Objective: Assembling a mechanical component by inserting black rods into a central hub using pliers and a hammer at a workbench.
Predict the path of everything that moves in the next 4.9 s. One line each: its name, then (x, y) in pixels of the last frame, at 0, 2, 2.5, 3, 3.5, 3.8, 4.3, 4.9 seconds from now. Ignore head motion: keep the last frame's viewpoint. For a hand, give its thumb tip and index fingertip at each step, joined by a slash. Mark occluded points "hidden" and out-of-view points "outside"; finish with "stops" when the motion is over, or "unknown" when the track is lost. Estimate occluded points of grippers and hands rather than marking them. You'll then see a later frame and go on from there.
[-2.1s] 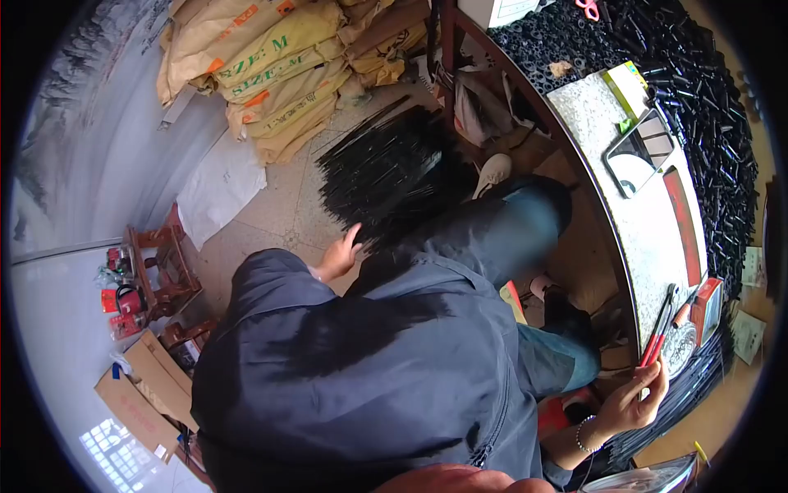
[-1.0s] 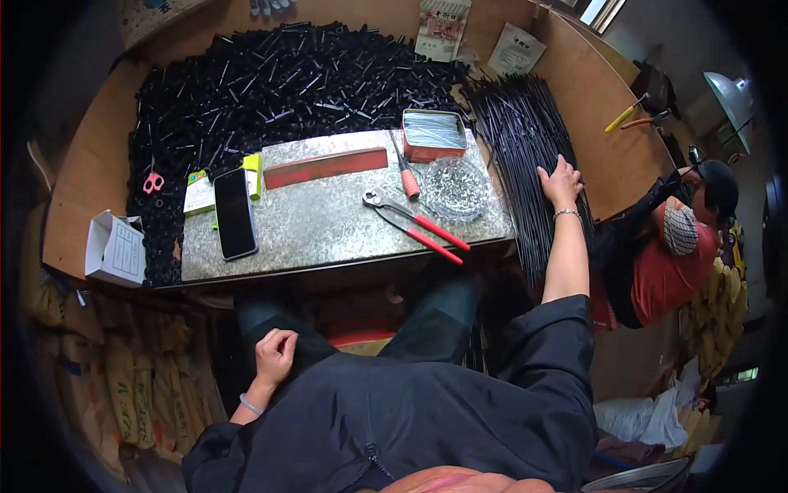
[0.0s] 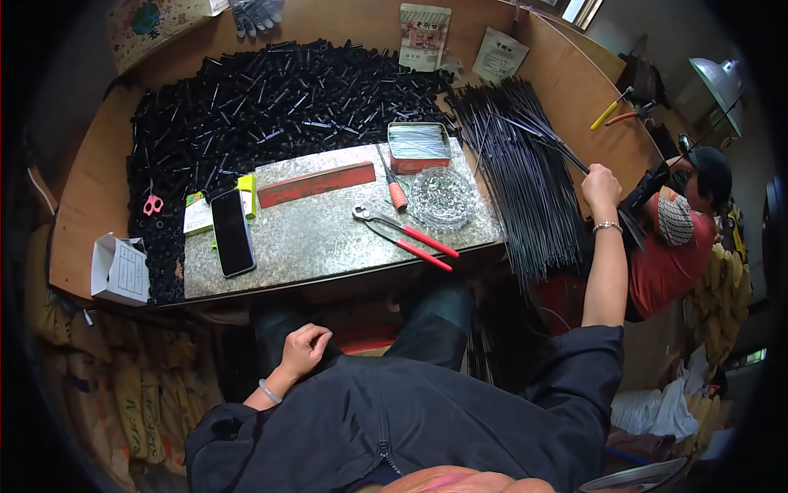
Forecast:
bundle of long black rods: (576, 161) (225, 185) (285, 254) (278, 260) (291, 259) (295, 255) (315, 246) (234, 260)
left hand: (327, 335)/(326, 334) (233, 166)/(240, 128) (301, 232)/(314, 184) (269, 227)/(274, 198) (282, 222)/(303, 198) (300, 221)/(310, 173) (328, 237)/(337, 215) (224, 221)/(239, 209)
right hand: (590, 172)/(591, 177) (525, 168)/(508, 163) (367, 263)/(355, 253) (543, 189)/(551, 187) (541, 187)/(547, 190) (554, 160)/(554, 166) (418, 186)/(409, 183) (487, 163)/(494, 167)

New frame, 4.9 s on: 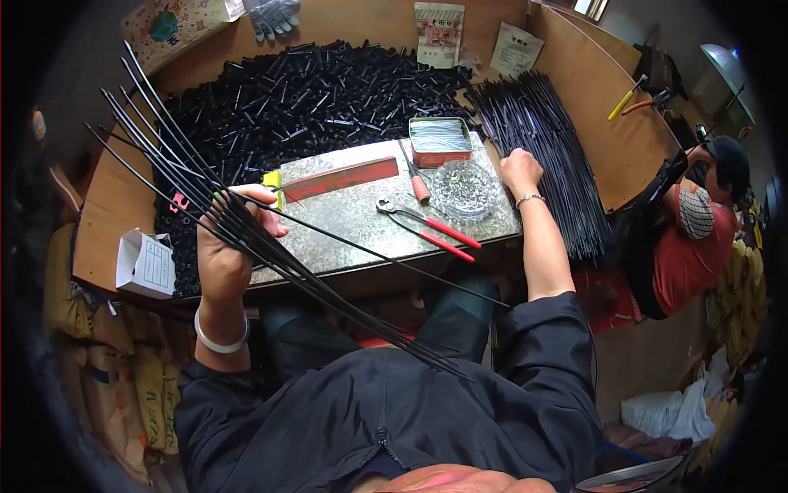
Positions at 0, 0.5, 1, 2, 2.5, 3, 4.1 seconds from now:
bundle of long black rods: (261, 243) (268, 261) (305, 251) (340, 198) (341, 174) (376, 250) (363, 265)
left hand: (252, 207)/(267, 195) (223, 189)/(245, 169) (240, 187)/(258, 152) (345, 188)/(356, 164) (329, 163)/(337, 138) (374, 257)/(382, 237) (370, 273)/(394, 259)
right hand: (508, 156)/(515, 160) (523, 304)/(518, 306) (467, 401)/(469, 404) (424, 330)/(403, 313) (412, 291)/(409, 296) (396, 283)/(398, 279) (363, 166)/(367, 171)

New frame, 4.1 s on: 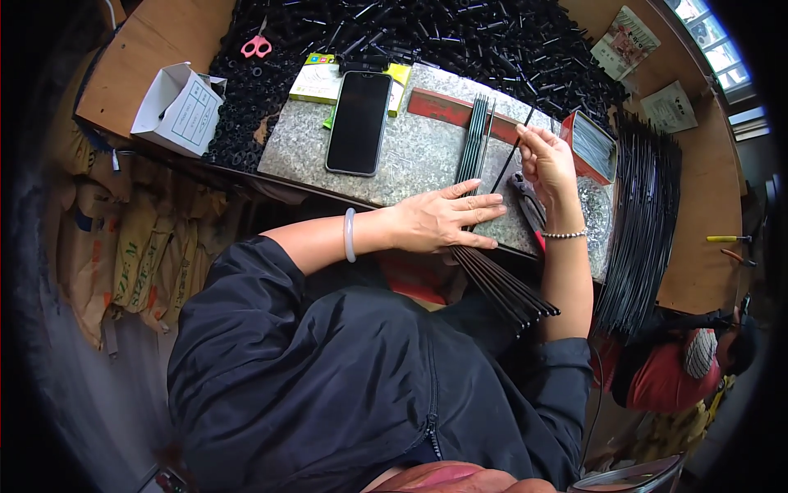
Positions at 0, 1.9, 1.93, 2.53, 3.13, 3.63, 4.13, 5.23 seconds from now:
thin silver wire: hidden hidden hidden hidden hidden hidden (600, 128) (500, 117)
right hand: (517, 127)/(516, 133) (513, 116)/(515, 115) (513, 115)/(514, 115) (502, 113)/(502, 110) (501, 110)/(499, 103) (559, 106)/(566, 105) (600, 126)/(603, 124) (507, 108)/(511, 114)

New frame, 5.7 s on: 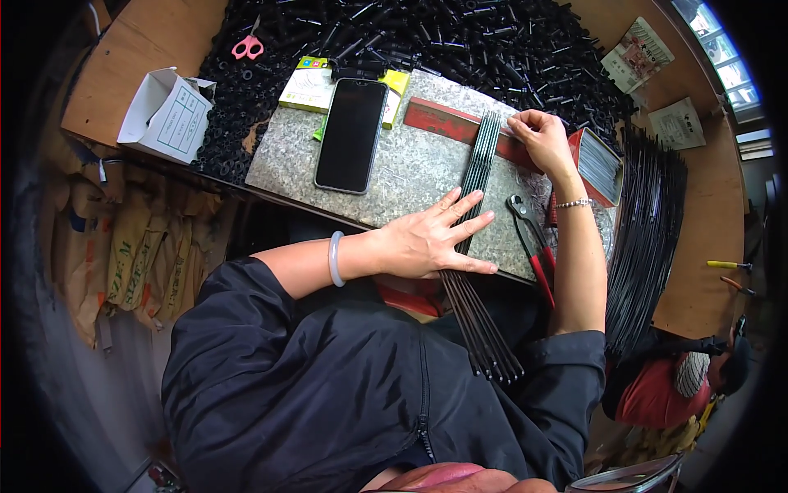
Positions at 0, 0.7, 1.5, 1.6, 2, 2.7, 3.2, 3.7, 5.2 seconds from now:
bundle of long black rods: (455, 251) (457, 250) (469, 241) (475, 247) (475, 259) (480, 260) (480, 257) (476, 249) (477, 249)
thin silver wire: hidden hidden hidden (613, 164) (530, 360) (540, 357) (526, 355) (518, 344) (515, 343)
right hand: (510, 119)/(513, 125) (502, 116)/(500, 116) (598, 155)/(601, 157) (613, 156)/(616, 156) (538, 360)/(547, 360) (554, 358)/(560, 364) (534, 359)/(545, 361) (531, 354)/(542, 354) (534, 351)/(546, 351)

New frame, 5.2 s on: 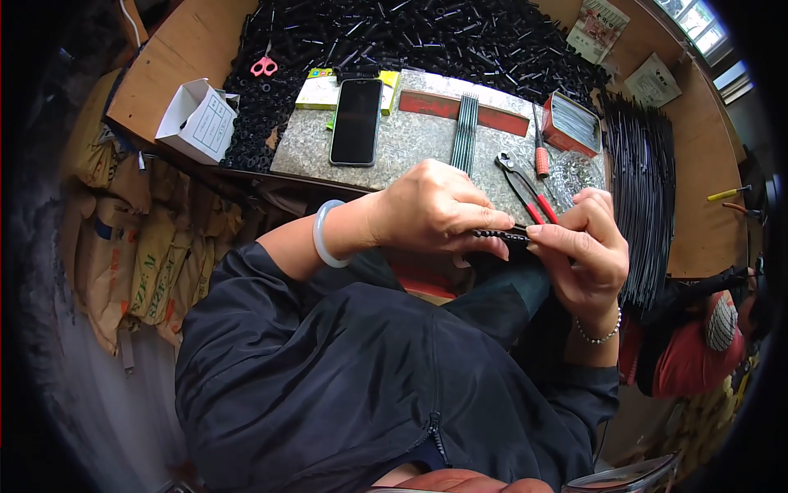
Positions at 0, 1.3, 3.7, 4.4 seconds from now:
bundle of long black rods: (461, 168) (461, 164) (440, 303) (456, 296)
thin silver wire: (507, 233) (493, 229) hidden (490, 222)
left hand: (490, 251)/(504, 225) (488, 249)/(498, 219) (514, 206)/(534, 188) (513, 65)/(518, 46)
right hand: (531, 246)/(535, 229) (485, 280)/(512, 194) (467, 248)/(444, 249) (472, 232)/(452, 238)

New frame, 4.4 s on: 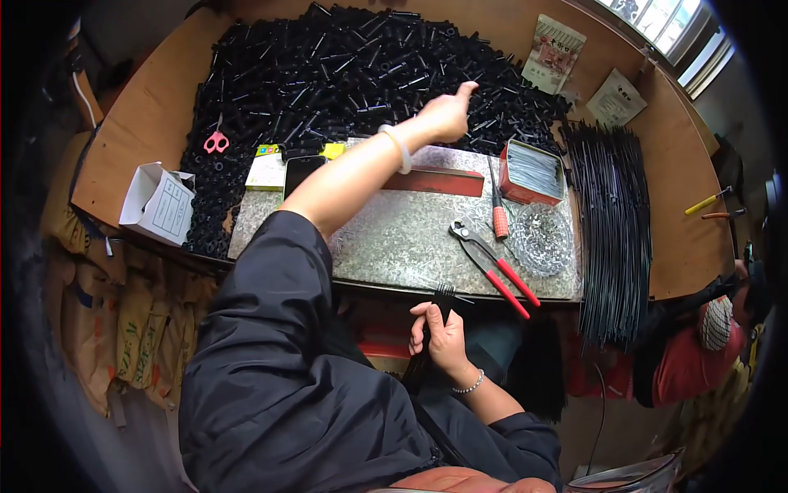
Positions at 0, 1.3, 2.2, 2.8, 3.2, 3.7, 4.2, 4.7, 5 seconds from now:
bundle of long black rods: (421, 370) (386, 431) (389, 434) stops
thin silver wire: (453, 296) (417, 338) (411, 335) (418, 332) stops
thin silver wire: (451, 292) (419, 330) (411, 326) (412, 326) (414, 325) (422, 323) (420, 330) (417, 327) (417, 323)
long black plastic hub sleeve: hidden (338, 316) (353, 299) (360, 306) (345, 321) (347, 325) (355, 323) (360, 318) (362, 311)
short black plastic hub: hidden (361, 315) (385, 308) (396, 312) (402, 319) (403, 321) (403, 319) (406, 317) (407, 313)
left hand: (466, 116)/(470, 93) (359, 325)/(384, 322) (380, 312)/(399, 300) (393, 321)/(409, 315) (366, 326)/(405, 311) (381, 340)/(403, 315) (394, 343)/(404, 319) (393, 339)/(398, 329) (396, 334)/(399, 327)
right hand: (432, 305)/(413, 312) (401, 358)/(397, 352) (398, 356)/(389, 350) (400, 352)/(389, 348) (402, 351)/(388, 339) (400, 350)/(389, 337) (406, 357)/(389, 351) (416, 349)/(385, 348) (420, 346)/(387, 349)

